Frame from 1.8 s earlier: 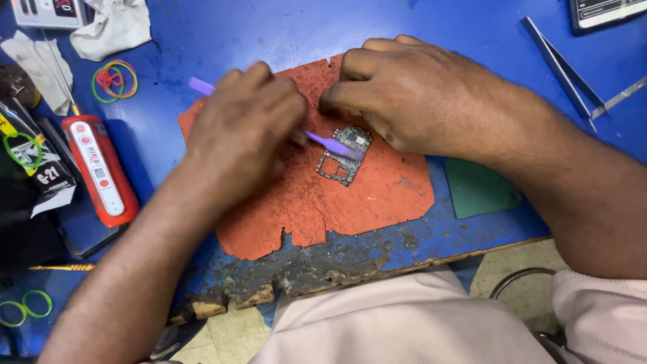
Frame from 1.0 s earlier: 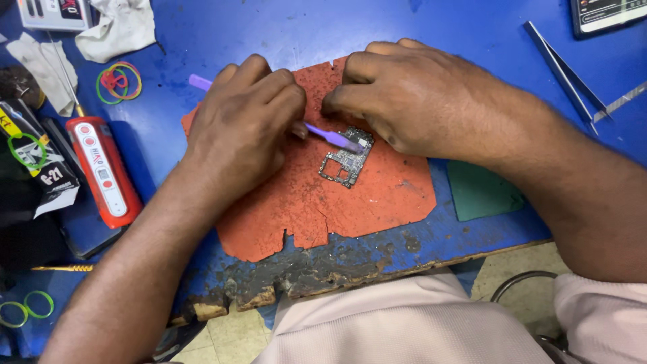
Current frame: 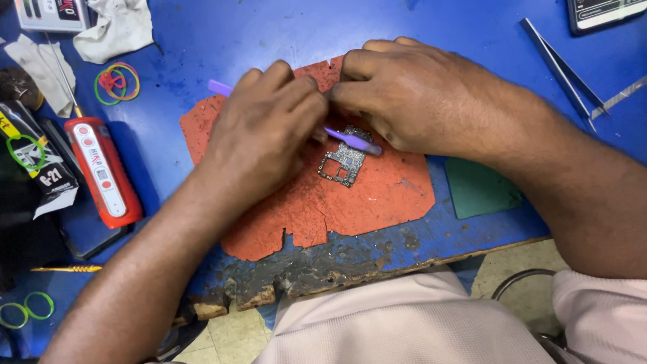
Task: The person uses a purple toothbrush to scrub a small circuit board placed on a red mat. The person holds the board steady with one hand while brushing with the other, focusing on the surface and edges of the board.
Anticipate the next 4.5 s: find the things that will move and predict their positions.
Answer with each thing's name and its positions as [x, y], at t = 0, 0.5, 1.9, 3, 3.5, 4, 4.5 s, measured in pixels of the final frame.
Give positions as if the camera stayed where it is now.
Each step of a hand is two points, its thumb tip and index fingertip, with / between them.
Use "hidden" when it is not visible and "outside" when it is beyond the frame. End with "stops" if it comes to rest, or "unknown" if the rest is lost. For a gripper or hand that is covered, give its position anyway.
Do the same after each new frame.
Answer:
purple toothbrush: [340, 135] [329, 134] [317, 138] [323, 151] [319, 141] [339, 153] [338, 153]
left hand: [313, 129]/[310, 116] [303, 136]/[301, 124] [291, 137]/[296, 125] [293, 152]/[299, 138] [294, 144]/[295, 130] [300, 149]/[305, 136] [303, 139]/[307, 128]
right hand: [371, 127]/[364, 117] [367, 108]/[360, 102] [368, 120]/[348, 108] stops

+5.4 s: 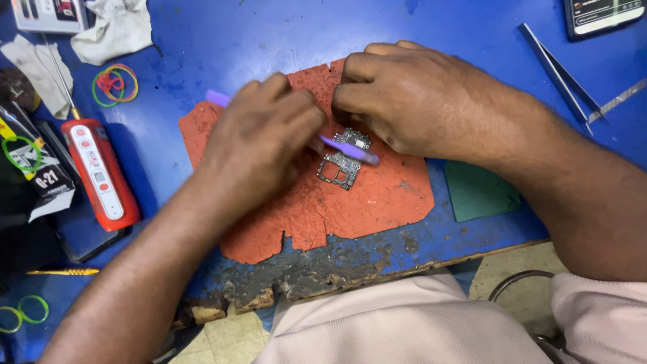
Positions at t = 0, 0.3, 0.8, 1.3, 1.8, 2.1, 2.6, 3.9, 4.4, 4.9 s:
purple toothbrush: [337, 145] [334, 137] [336, 141] [329, 134] [321, 126] [324, 129] [317, 125] [327, 153] [331, 159] [332, 167]
left hand: [304, 143]/[305, 129] [301, 138]/[301, 129] [307, 138]/[306, 125] [303, 129]/[301, 123] [297, 131]/[298, 119] [299, 132]/[299, 123] [292, 132]/[295, 123] [293, 153]/[298, 138] [290, 151]/[295, 139] [305, 151]/[308, 142]
right hand: [370, 130]/[354, 116] [370, 129]/[359, 114] [369, 129]/[355, 114] [368, 127]/[351, 115] [369, 128]/[345, 113] [369, 127]/[350, 115] [369, 126]/[342, 113] [371, 125]/[342, 110] [371, 123]/[345, 109] [370, 127]/[341, 112]

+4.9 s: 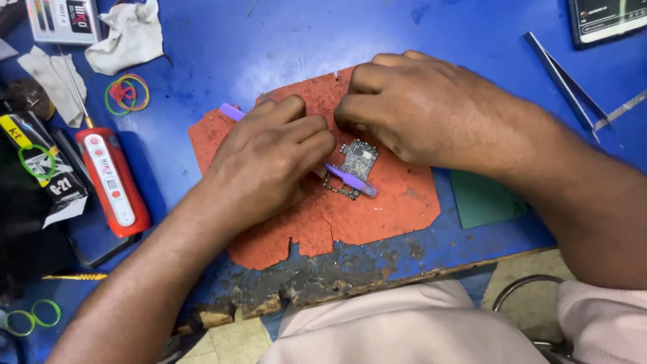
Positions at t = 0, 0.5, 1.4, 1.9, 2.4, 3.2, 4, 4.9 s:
purple toothbrush: [340, 173] [347, 173] [334, 160] [335, 161] [331, 163] [322, 156] [323, 154] [327, 144]
left hand: [313, 156]/[316, 148] [314, 161]/[321, 150] [306, 162]/[313, 150] [298, 155]/[298, 145] [293, 167]/[299, 148] [288, 157]/[297, 142] [301, 153]/[303, 144] [300, 144]/[304, 137]

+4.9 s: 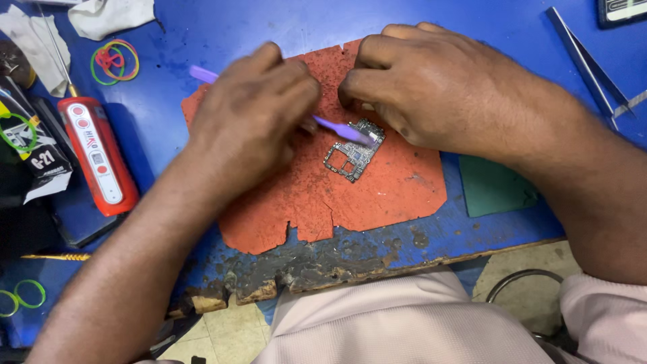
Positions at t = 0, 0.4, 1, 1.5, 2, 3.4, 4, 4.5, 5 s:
purple toothbrush: [330, 124] [334, 127] [332, 125] [328, 119] [346, 133] [342, 130] [339, 138] [319, 123] [346, 150]
left hand: [301, 124]/[305, 115] [310, 125]/[311, 115] [305, 128]/[304, 116] [307, 121]/[304, 110] [307, 125]/[306, 119] [316, 125]/[313, 118] [311, 126]/[308, 122] [302, 126]/[296, 116] [321, 129]/[322, 120]

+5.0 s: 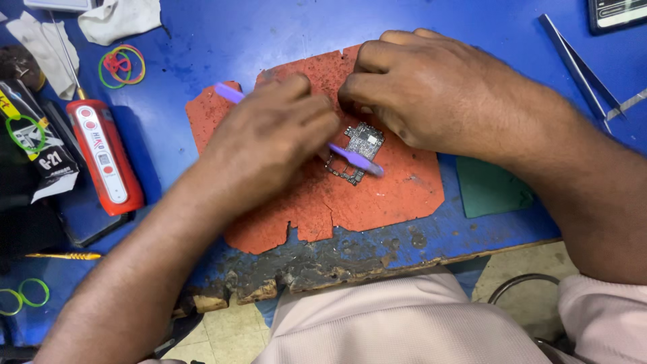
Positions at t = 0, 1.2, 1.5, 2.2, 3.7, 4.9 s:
purple toothbrush: [344, 153] [333, 143] [324, 137] [327, 134] [333, 130] [351, 161]
left hand: [320, 132]/[321, 124] [311, 133]/[313, 127] [302, 126]/[308, 120] [308, 123]/[310, 122] [311, 123]/[315, 122] [322, 148]/[321, 143]

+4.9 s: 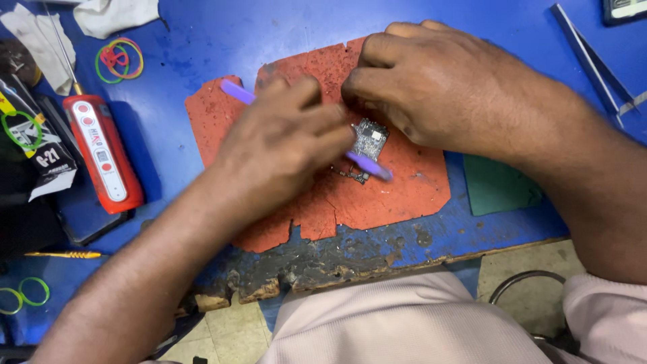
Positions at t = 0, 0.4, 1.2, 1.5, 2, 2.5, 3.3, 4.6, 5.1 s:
purple toothbrush: [356, 158] [343, 144] [353, 149] [356, 149] [345, 135] [331, 119] [357, 147] [347, 137] [352, 144]
left hand: [325, 144]/[325, 139] [317, 143]/[329, 130] [320, 137]/[325, 129] [324, 135]/[328, 127] [319, 131]/[323, 126] [307, 126]/[309, 117] [322, 137]/[326, 130] [315, 134]/[312, 130] [328, 131]/[334, 123]

